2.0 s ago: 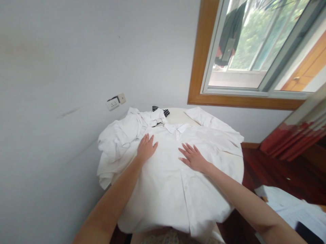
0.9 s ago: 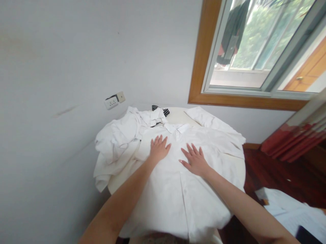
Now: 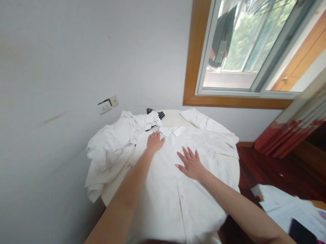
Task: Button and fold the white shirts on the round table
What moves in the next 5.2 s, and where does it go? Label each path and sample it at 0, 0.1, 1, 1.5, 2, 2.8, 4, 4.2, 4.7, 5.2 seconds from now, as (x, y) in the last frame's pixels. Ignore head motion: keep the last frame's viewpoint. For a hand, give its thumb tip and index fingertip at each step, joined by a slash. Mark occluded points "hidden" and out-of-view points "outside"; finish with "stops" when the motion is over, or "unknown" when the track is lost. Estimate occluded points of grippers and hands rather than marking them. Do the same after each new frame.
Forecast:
left hand: (163, 138)/(160, 132) (163, 138)/(159, 132) (163, 137)/(160, 132) (163, 144)/(162, 138) (163, 144)/(162, 138) (163, 145)/(162, 139) (163, 145)/(162, 139) (163, 145)/(162, 139) (158, 143)/(158, 137) (158, 143)/(158, 137)

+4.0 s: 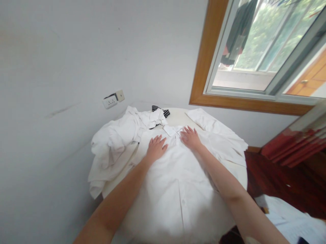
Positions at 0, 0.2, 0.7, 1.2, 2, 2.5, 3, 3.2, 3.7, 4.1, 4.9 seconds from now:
right hand: (181, 138)/(181, 133) (178, 148)/(176, 141) (182, 153)/(181, 142) (179, 163)/(175, 152) (205, 142)/(202, 137) (216, 135)/(218, 136) (214, 131)/(215, 134) (201, 131)/(201, 133) (187, 138)/(189, 139) (203, 140)/(205, 143) (202, 139)/(200, 142)

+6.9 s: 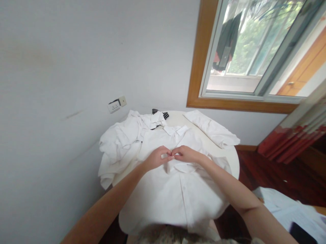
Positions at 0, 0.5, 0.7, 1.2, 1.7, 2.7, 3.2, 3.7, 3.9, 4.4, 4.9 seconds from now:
left hand: (173, 157)/(172, 158) (176, 176)/(173, 172) (177, 194)/(177, 178) (160, 188)/(165, 188) (156, 175)/(159, 178) (155, 162)/(156, 158) (153, 159)/(152, 158) (152, 160)/(149, 162) (149, 162)/(145, 166) (139, 170)/(138, 174) (139, 170)/(134, 176)
right hand: (173, 157)/(172, 159) (193, 157)/(194, 157) (193, 161)/(194, 161) (195, 143)/(194, 144) (194, 136)/(196, 136) (200, 128)/(201, 130) (200, 130)/(202, 131) (205, 140)/(208, 141) (206, 140)/(208, 141) (194, 143)/(194, 139) (191, 148)/(190, 140)

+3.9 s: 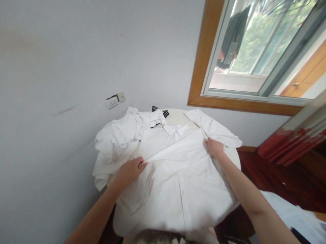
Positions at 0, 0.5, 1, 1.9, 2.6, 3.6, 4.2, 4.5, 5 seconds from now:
white button-up collared shirt: (178, 174) (178, 174) (178, 173) (178, 173) (178, 173) (178, 175) (178, 172) (177, 160) (177, 154)
left hand: (147, 163)/(142, 167) (136, 171)/(134, 175) (136, 171)/(131, 177) (185, 165)/(188, 155) (186, 170)/(189, 157) unknown
right hand: (207, 141)/(209, 142) (195, 144)/(195, 140) (191, 149)/(190, 141) (190, 148)/(189, 140) (191, 136)/(192, 131) (203, 130)/(204, 130) (203, 126)/(202, 123) (203, 114)/(202, 110) (194, 118)/(194, 113)

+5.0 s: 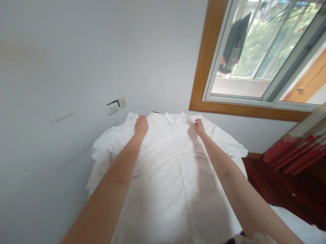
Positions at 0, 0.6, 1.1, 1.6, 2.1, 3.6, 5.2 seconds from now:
white button-up collared shirt: (178, 165) (179, 168) (179, 168) (179, 168) (179, 168) (171, 132) (181, 168)
left hand: (146, 121)/(146, 118) (169, 146)/(169, 140) (169, 155)/(171, 148) (168, 194)/(176, 177) outside/(151, 239) (151, 109)/(152, 108) (176, 173)/(175, 161)
right hand: (196, 124)/(195, 119) (181, 148)/(182, 141) (190, 152)/(190, 145) (202, 189)/(193, 178) (245, 234)/(214, 212) (196, 117)/(195, 117) unknown

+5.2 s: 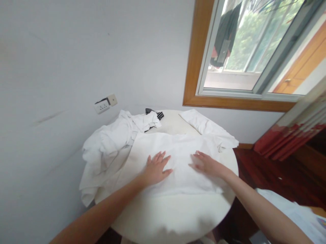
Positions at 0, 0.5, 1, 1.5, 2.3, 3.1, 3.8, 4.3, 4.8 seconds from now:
left hand: (170, 167)/(169, 156) (139, 140)/(133, 140) (135, 132)/(131, 132) (150, 139)/(151, 132) (177, 153)/(177, 144) (178, 153)/(178, 145) (172, 186)/(176, 170) (136, 185)/(140, 171) (164, 147)/(164, 139)

